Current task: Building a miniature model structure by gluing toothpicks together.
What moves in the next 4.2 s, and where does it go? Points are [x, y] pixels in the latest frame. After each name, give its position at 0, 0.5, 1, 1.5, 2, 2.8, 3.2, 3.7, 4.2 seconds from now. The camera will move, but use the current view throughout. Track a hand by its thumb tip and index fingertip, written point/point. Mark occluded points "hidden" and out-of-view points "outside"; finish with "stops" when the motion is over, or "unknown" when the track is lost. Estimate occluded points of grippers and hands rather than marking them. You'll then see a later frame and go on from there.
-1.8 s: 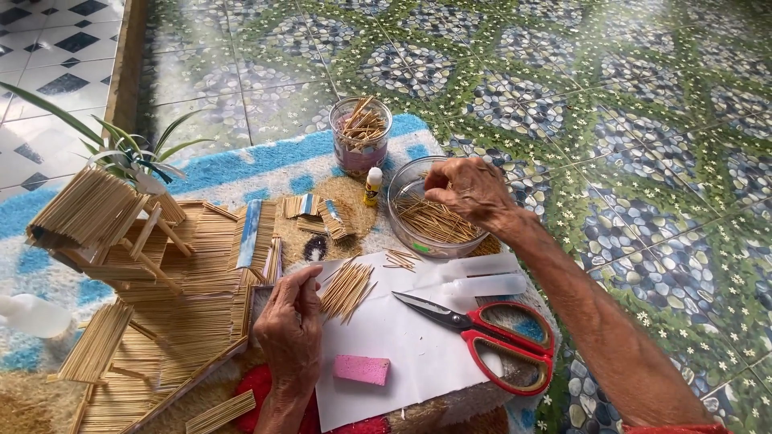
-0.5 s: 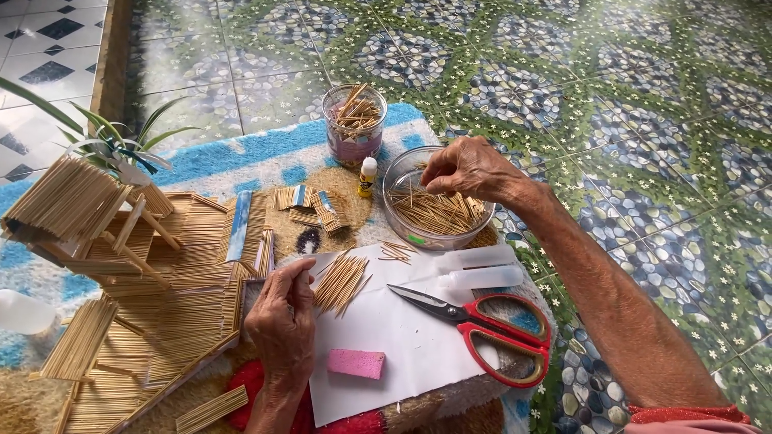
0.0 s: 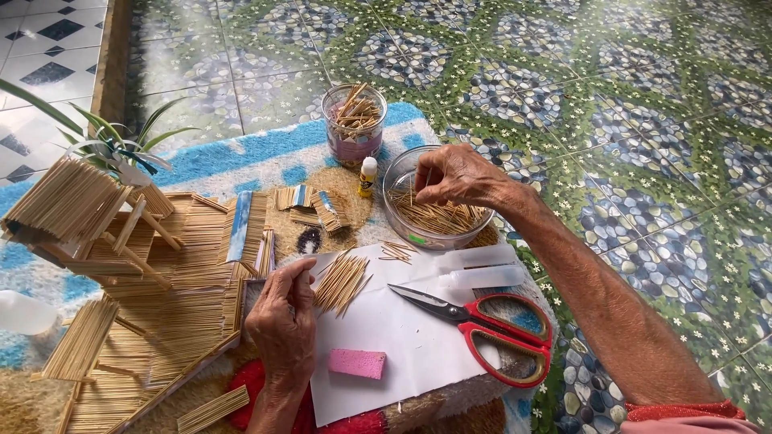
pink rectangular block: [357, 363] [357, 363] [365, 219] [348, 209] [362, 211] stops
right hand: [420, 200]/[420, 196] [355, 355]/[365, 327] [372, 228]/[372, 218] [351, 220]/[358, 214] [402, 248]/[402, 254] [438, 193]/[435, 195] [422, 176]/[405, 179] [423, 176]/[424, 184] [415, 171]/[428, 179]

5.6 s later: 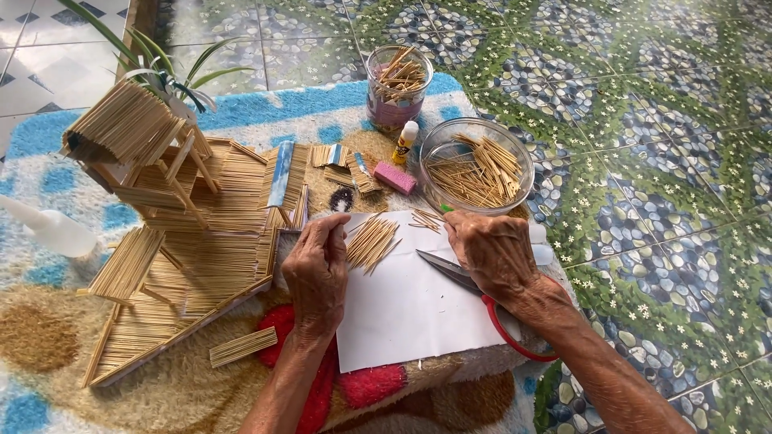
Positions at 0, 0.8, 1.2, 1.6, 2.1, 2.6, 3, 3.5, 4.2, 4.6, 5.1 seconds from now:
small bunch of short toothpick pieces: [426, 221] [421, 222] [419, 222] [417, 222] [417, 227] [417, 227] [411, 226] [414, 226] [412, 81] [393, 59] hidden
right hand: [448, 224]/[457, 238] [436, 228]/[437, 225] [425, 220]/[424, 216] [424, 220]/[425, 215] [433, 215]/[431, 216] [434, 220]/[433, 219] [413, 228]/[416, 226] [420, 224]/[427, 228] [413, 81]/[419, 83] [401, 52]/[395, 48] [387, 160]/[400, 156]

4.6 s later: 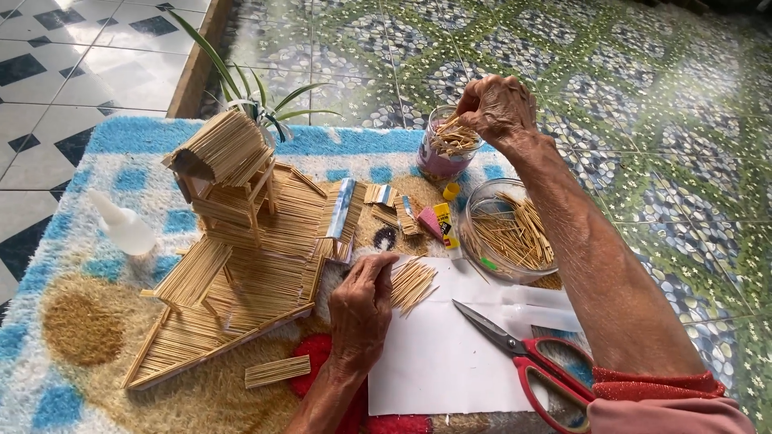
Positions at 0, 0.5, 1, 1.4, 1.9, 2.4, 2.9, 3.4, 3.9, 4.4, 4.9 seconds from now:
yellow and white glue stick: [446, 228] [446, 228] [446, 195] [435, 197] [435, 203] [454, 206] [454, 206] [454, 206] [476, 196] [507, 183] [463, 180]
right hand: [464, 114]/[460, 110] [444, 212]/[457, 209] [436, 197]/[447, 191] [443, 196]/[439, 190] [445, 196]/[441, 190] [458, 184]/[458, 173] [515, 253]/[526, 245] [479, 217]/[483, 217] [450, 193]/[448, 191] [513, 191]/[528, 172] [472, 173]/[480, 159]

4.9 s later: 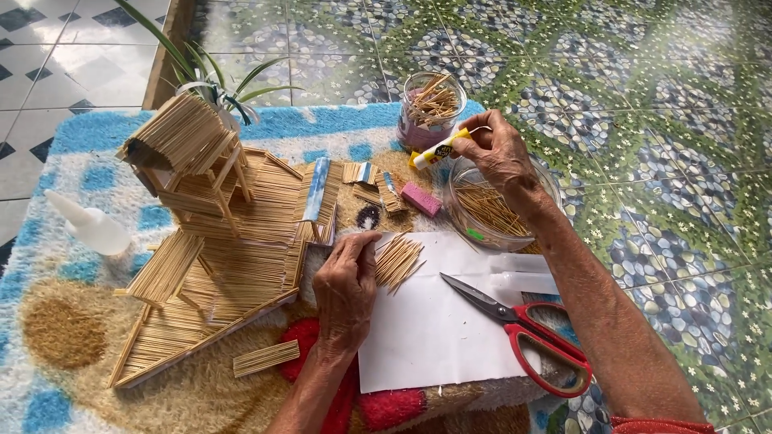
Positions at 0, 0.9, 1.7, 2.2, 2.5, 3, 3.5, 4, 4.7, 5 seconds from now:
yellow and white glue stick: [442, 149] [406, 158] [412, 251] [396, 232] [394, 228] [393, 232] [392, 233] [406, 220] [405, 170] [412, 173]
small yellow cap: [414, 160] [414, 160] [414, 160] [407, 162] [411, 170] [436, 202] [433, 221] [431, 220] stops
left hand: [372, 242]/[381, 236] [367, 243]/[377, 239] [387, 257]/[391, 230] [386, 251]/[378, 231] [385, 251]/[375, 230] [384, 249]/[380, 228] [389, 247]/[384, 228] [399, 250]/[384, 220] [381, 246]/[383, 232] [387, 249]/[387, 239]
right hand: [450, 142]/[458, 126] [412, 162]/[399, 157] [381, 228]/[370, 245] [414, 167]/[417, 153] [419, 179]/[421, 166] [443, 208]/[441, 195] [439, 225]/[439, 211] [402, 231]/[414, 223] [412, 177]/[412, 167] [251, 193]/[245, 185]

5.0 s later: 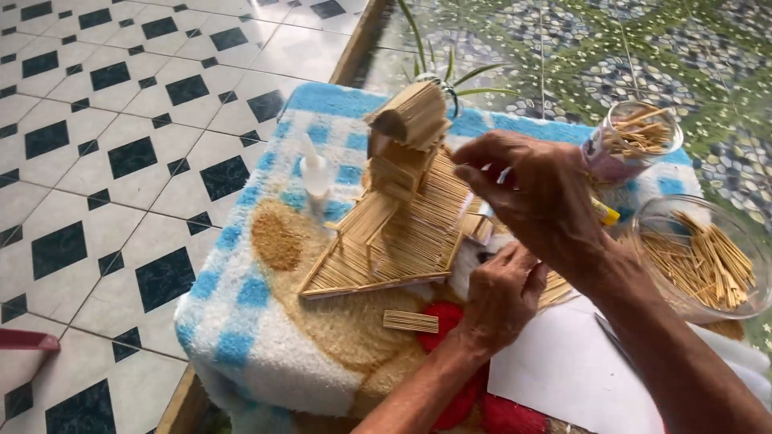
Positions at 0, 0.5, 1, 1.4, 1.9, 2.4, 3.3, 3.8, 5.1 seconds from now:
white glue bottle with nozzle: [315, 172] [294, 160] [257, 135] [541, 218] [551, 258] [544, 257] [538, 262] [608, 242] [657, 175]
left hand: [542, 264]/[545, 254] [497, 261]/[488, 278] [497, 262]/[488, 267] [543, 269]/[533, 258] [554, 282]/[536, 247] [545, 279]/[534, 248] [545, 282]/[532, 252] [563, 284]/[549, 246] [537, 268]/[547, 255]
right hand: [460, 172]/[458, 164] [291, 169]/[306, 140] [251, 160]/[264, 154] [539, 241]/[553, 214] [546, 271]/[573, 267] [591, 234]/[581, 216] [571, 235]/[573, 238] [602, 257]/[620, 226] [646, 187]/[666, 171]

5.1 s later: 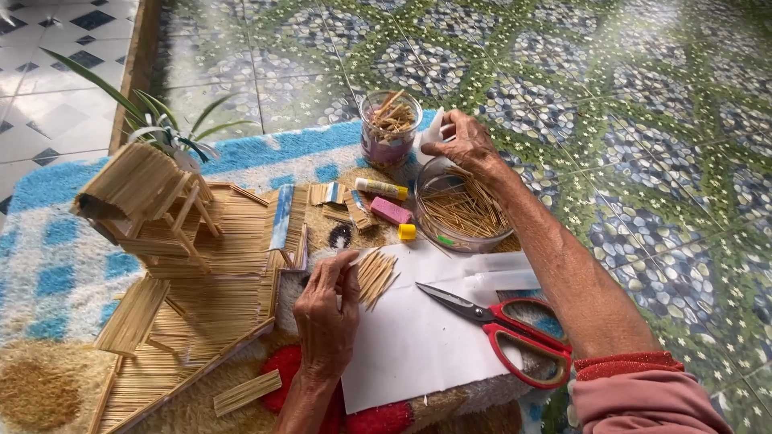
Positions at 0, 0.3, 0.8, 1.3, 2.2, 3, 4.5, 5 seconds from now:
right hand: [425, 151]/[435, 130] [474, 168]/[484, 156] [487, 197]/[486, 193] [485, 188]/[478, 191] [476, 189]/[473, 193] [471, 179]/[468, 174] [471, 181]/[465, 185] [452, 171]/[453, 172]

